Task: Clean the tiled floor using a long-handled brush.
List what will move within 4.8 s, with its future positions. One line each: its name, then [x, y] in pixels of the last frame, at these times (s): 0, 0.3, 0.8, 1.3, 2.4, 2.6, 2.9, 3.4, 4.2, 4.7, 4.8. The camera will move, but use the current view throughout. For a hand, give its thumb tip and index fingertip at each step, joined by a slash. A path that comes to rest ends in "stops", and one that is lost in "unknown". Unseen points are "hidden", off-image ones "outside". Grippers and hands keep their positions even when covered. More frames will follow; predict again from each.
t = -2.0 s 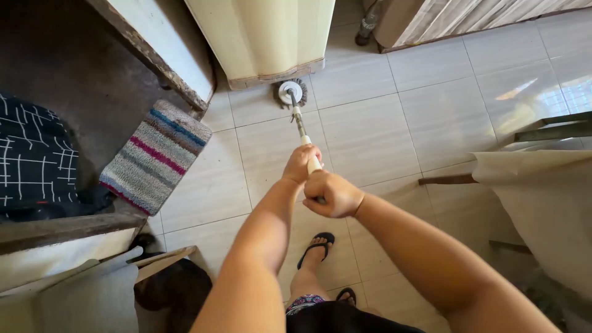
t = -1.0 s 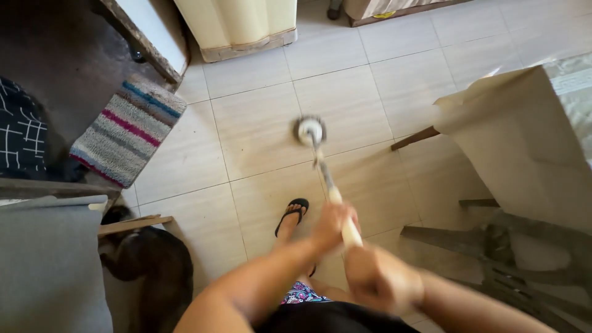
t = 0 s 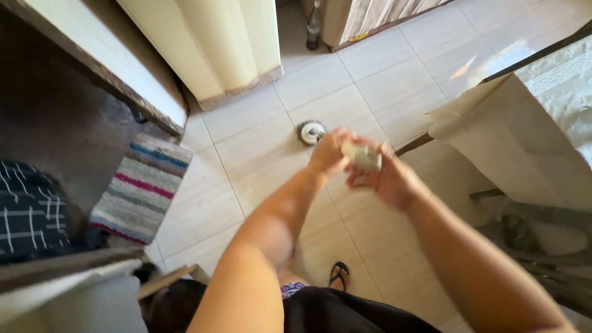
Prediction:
long-handled round-head mop brush: [337, 146] [313, 87] [234, 60] [304, 126] [294, 184] [300, 181] [291, 154] [278, 154] [265, 151] [259, 156] [258, 154]
left hand: [349, 155]/[355, 141] [343, 82]/[341, 53] [282, 181]/[285, 165] [279, 174]/[280, 174] [269, 144]/[263, 146] [285, 156]/[282, 145] [300, 198]/[324, 183] [299, 183]/[299, 178] [286, 170]/[284, 168] [280, 175]/[278, 172] [279, 173]/[277, 170]
right hand: [384, 144]/[354, 141] [316, 40]/[335, 5] outside [195, 21]/outside [350, 261]/[346, 237] [345, 255]/[340, 227] [318, 214]/[323, 185] [295, 194]/[300, 178] [280, 176]/[279, 172] [271, 183]/[273, 177] [269, 180]/[271, 175]

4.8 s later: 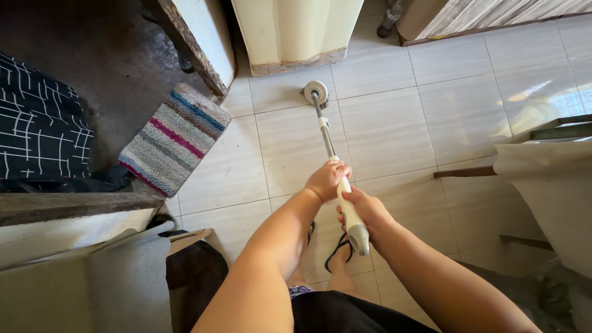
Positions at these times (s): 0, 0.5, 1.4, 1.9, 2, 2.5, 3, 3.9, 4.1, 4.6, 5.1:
long-handled round-head mop brush: [333, 156] [328, 155] [326, 156] [327, 152] [336, 150] [376, 199] [389, 206] [390, 236] [392, 232] [405, 222] [445, 225]
left hand: [347, 181]/[345, 177] [343, 180]/[341, 177] [341, 183]/[340, 180] [340, 172]/[340, 177] [348, 175]/[348, 175] [390, 236]/[389, 233] [401, 240]/[401, 237] [397, 257]/[397, 265] [398, 255]/[395, 262] [405, 250]/[408, 251] [446, 256]/[449, 254]
right hand: [346, 192]/[342, 184] [342, 190]/[337, 184] [338, 195]/[336, 186] [334, 191]/[334, 183] [344, 192]/[347, 180] [389, 254]/[388, 237] [397, 263]/[399, 244] [389, 296]/[389, 273] [388, 287]/[390, 267] [403, 279]/[404, 259] [449, 278]/[443, 262]

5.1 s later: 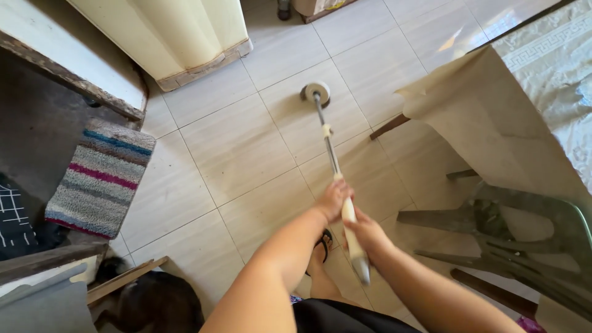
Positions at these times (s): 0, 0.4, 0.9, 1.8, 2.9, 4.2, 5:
long-handled round-head mop brush: [337, 173] [359, 201] [356, 185] [344, 158] [355, 139] [346, 166] [306, 126]
left hand: [349, 201]/[351, 199] [371, 238]/[374, 234] [366, 213]/[368, 211] [355, 183]/[358, 182] [366, 162]/[369, 161] [363, 185]/[369, 182] [330, 167]/[325, 158]
right hand: [346, 220]/[344, 207] [368, 257]/[372, 240] [363, 233]/[362, 219] [355, 201]/[354, 188] [374, 171]/[367, 165] [407, 194]/[385, 191] [307, 200]/[312, 199]

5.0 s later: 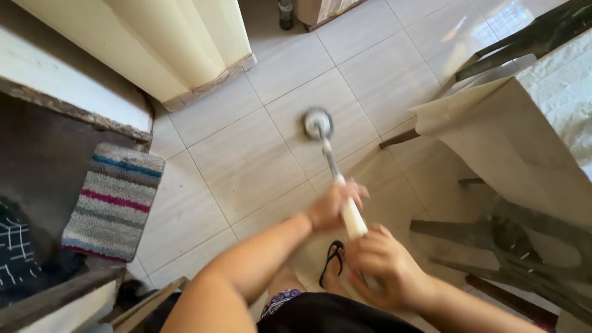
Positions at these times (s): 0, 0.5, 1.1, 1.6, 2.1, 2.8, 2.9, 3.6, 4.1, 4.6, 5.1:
long-handled round-head mop brush: [339, 179] [331, 100] [345, 142] [330, 144] [329, 93] [280, 137] [278, 115] [228, 159] [213, 219] [183, 178] [157, 225]
left hand: [363, 215]/[358, 207] [338, 129]/[341, 138] [349, 174]/[347, 185] [330, 196]/[328, 191] [332, 114]/[335, 129] [294, 155]/[301, 173] [292, 134]/[297, 146] [251, 176]/[257, 188] [245, 236]/[254, 245] [213, 189]/[219, 194] [188, 221]/[198, 229]
right hand: [350, 272]/[357, 275] [320, 162]/[322, 160] [321, 224]/[326, 220] [307, 240]/[306, 233] [314, 157]/[319, 155] [285, 218]/[289, 213] [279, 179]/[283, 176] [242, 237]/[242, 232] [242, 316]/[248, 308] [215, 244]/[214, 240] [193, 294]/[191, 290]

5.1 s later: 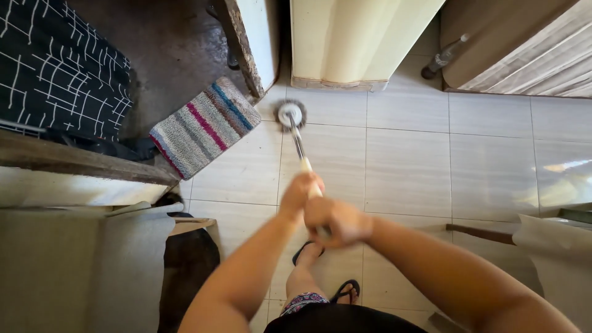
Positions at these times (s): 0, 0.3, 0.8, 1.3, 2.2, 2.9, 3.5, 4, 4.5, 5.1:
long-handled round-head mop brush: [305, 163] [308, 178] [324, 225] outside [242, 328] outside outside [199, 313] outside outside
left hand: [314, 176]/[317, 188] [320, 193]/[322, 205] [338, 233]/[339, 240] outside outside outside outside [236, 301]/[237, 301] outside outside
right hand: [314, 237]/[319, 233] [320, 256]/[325, 253] [345, 303]/[350, 302] outside outside outside outside outside outside outside

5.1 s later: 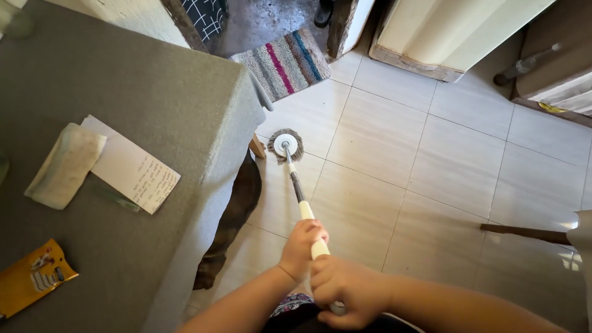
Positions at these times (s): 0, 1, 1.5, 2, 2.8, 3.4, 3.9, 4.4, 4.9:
long-handled round-head mop brush: [305, 207] [300, 134] [344, 103] [316, 127] [367, 101] [321, 121] [335, 129] [343, 113] [298, 148]
left hand: [328, 245]/[323, 241] [305, 151]/[307, 157] [360, 121]/[360, 118] [324, 151]/[321, 153] [375, 124]/[373, 123] [328, 140]/[328, 145] [340, 140]/[340, 155] [349, 129]/[348, 135] [303, 167]/[300, 165]
right hand: [325, 315]/[336, 306] [304, 190]/[315, 187] [364, 135]/[373, 139] [311, 186]/[320, 182] [366, 142]/[372, 142] [320, 168]/[325, 168] [331, 182]/[339, 183] [339, 153]/[345, 155] [283, 226]/[289, 222]

